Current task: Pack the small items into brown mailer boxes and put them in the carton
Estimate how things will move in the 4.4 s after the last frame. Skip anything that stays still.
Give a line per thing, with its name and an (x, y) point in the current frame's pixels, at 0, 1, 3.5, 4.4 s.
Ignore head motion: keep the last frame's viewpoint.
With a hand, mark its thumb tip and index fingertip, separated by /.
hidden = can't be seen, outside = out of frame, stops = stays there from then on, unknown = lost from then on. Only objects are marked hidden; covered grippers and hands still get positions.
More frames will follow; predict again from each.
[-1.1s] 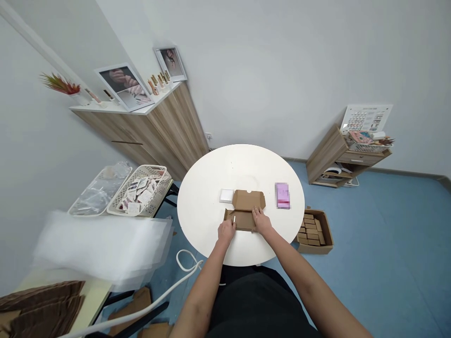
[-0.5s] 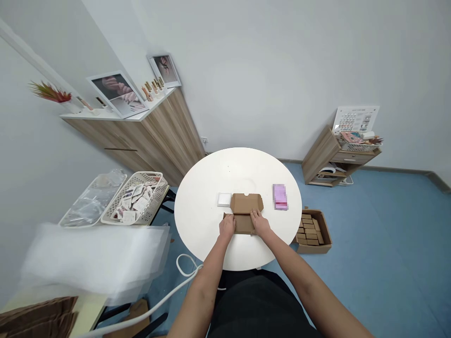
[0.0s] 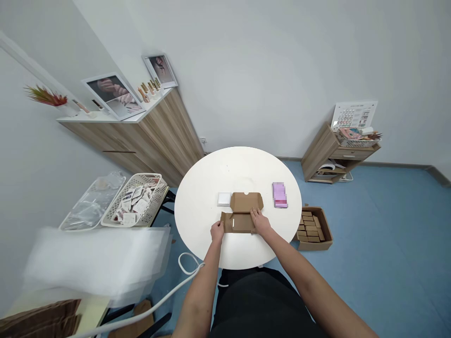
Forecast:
brown cardboard mailer box: (242, 217) (245, 215) (239, 210) (235, 206)
small white foam-wrapped packet: (223, 199) (223, 199) hidden (238, 214)
left hand: (222, 222)/(225, 227) (236, 221)/(231, 220) (238, 226)/(234, 206) (238, 224)/(231, 205)

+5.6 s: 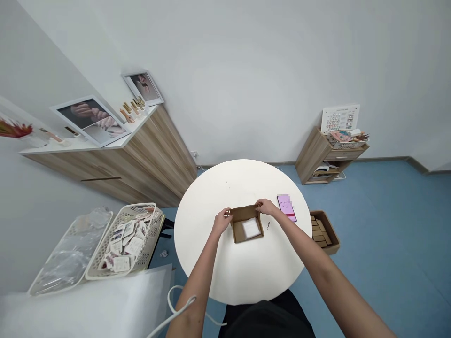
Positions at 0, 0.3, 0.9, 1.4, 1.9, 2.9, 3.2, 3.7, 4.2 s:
brown cardboard mailer box: (247, 224) (249, 231) (250, 231) (251, 238) (247, 231) (246, 233) stops
left hand: (231, 215)/(231, 210) (234, 230)/(235, 224) (234, 243)/(239, 231) (239, 257)/(238, 238) (231, 229)/(232, 229) (234, 227)/(231, 228) (232, 230)/(231, 230) (231, 233)/(231, 229) (230, 244)/(233, 232)
right hand: (257, 210)/(255, 208) (266, 225)/(258, 221) (271, 236)/(260, 226) (271, 255)/(262, 235) (261, 222)/(260, 230) unknown

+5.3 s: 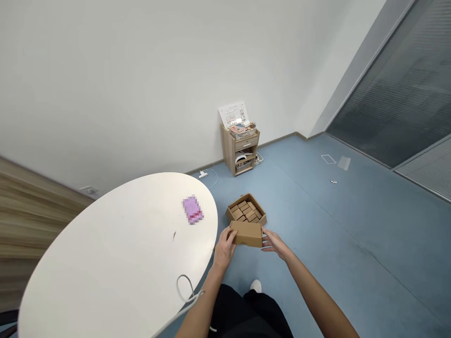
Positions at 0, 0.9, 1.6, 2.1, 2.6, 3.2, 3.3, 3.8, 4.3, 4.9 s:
brown cardboard mailer box: (247, 234) (247, 202) (234, 203) (236, 205) (236, 205) hidden hidden hidden hidden hidden
left hand: (230, 244)/(236, 230) (241, 208)/(239, 203) (241, 222)/(236, 219) (244, 213)/(240, 210) (229, 221)/(228, 216) (205, 309)/(197, 299) (191, 337)/(184, 323) outside outside outside
right hand: (262, 227)/(259, 232) (256, 197)/(251, 193) (239, 201)/(235, 201) (246, 201)/(240, 198) (246, 204)/(241, 206) (204, 282)/(196, 285) (194, 299)/(188, 302) outside outside outside

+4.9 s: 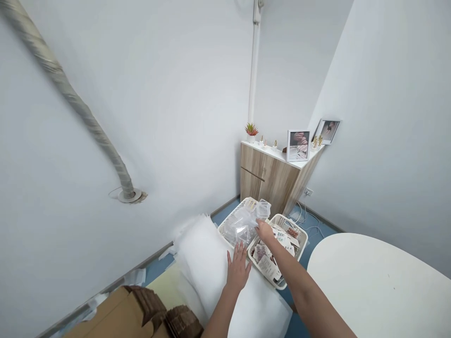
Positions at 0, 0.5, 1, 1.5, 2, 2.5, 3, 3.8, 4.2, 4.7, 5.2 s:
clear hinged plastic case: (254, 223) (261, 238) (372, 307) outside outside outside outside stops
card of dark press-on nails: hidden hidden hidden hidden hidden hidden hidden (273, 232) (300, 238) (385, 327) outside
left hand: (249, 260)/(248, 246) (254, 241)/(253, 233) (366, 306)/(356, 283) outside outside (368, 328)/(360, 317) (286, 281)/(279, 262) (280, 282)/(276, 265) (280, 281)/(275, 265) (328, 318)/(330, 296) outside/(355, 332)
right hand: (258, 227)/(255, 220) (268, 239)/(264, 229) (377, 327)/(368, 302) outside outside outside (320, 276)/(318, 265) (273, 239)/(273, 230) (297, 246)/(299, 237) outside/(375, 317) outside/(382, 329)

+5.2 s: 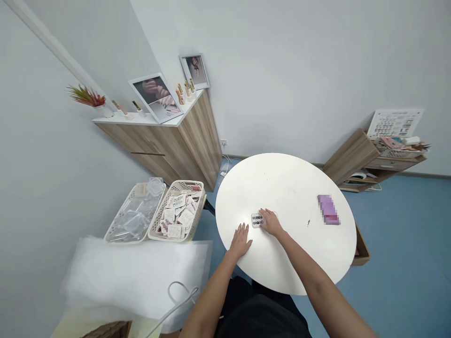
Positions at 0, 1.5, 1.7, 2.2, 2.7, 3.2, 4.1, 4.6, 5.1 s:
clear hinged plastic case: (259, 221) (267, 219) (267, 218) (266, 214) (271, 203) stops
card of dark press-on nails: (257, 220) (266, 219) (266, 218) (266, 215) (271, 203) stops
white foam wrapping sheet: (137, 277) (137, 277) (137, 277) (137, 277) (137, 277) (137, 277) (141, 283) (131, 289) (187, 256)
left hand: (250, 240)/(249, 225) (256, 239)/(265, 225) (260, 240)/(262, 223) (266, 245)/(254, 220) (269, 246)/(256, 221) (229, 253)/(227, 242) (152, 328)/(152, 299) (151, 302)/(157, 294) (200, 257)/(204, 253)
right hand: (264, 224)/(260, 212) (269, 236)/(262, 225) (268, 233)/(262, 224) (269, 221)/(267, 213) (274, 208)/(271, 201) (234, 229)/(230, 223) (174, 306)/(170, 295) (169, 289)/(169, 288) (250, 235)/(241, 230)

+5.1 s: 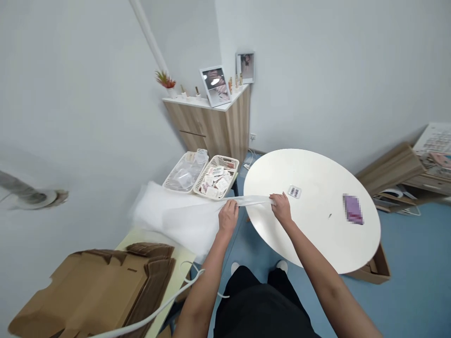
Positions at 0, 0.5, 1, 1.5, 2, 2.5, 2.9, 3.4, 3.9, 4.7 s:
clear hinged plastic case: (294, 192) (294, 192) (294, 192) (294, 192) (294, 192) (295, 191) (293, 191) (297, 202) (295, 222) (298, 226)
card of dark press-on nails: (294, 192) (294, 192) (294, 192) (294, 192) (294, 192) (295, 191) (293, 191) (297, 202) hidden hidden
white foam wrapping sheet: (222, 207) (277, 191) (320, 175) (290, 200) (278, 209) (273, 210) (273, 210) (273, 210) (273, 210) (282, 214)
left hand: (235, 206)/(238, 205) (297, 191)/(301, 191) (318, 178)/(318, 180) (283, 203)/(285, 205) (276, 214)/(276, 203) (290, 228)/(282, 206) (290, 230)/(281, 207) (290, 224)/(286, 208) (289, 236)/(285, 220) (308, 254)/(304, 239)
right hand: (275, 204)/(268, 199) (344, 201)/(337, 191) (354, 207)/(351, 199) (318, 233)/(311, 226) (291, 229)/(291, 222) (301, 201)/(300, 192) (298, 196)/(297, 186) (298, 206)/(302, 203) (297, 228)/(300, 223) (317, 238)/(312, 234)

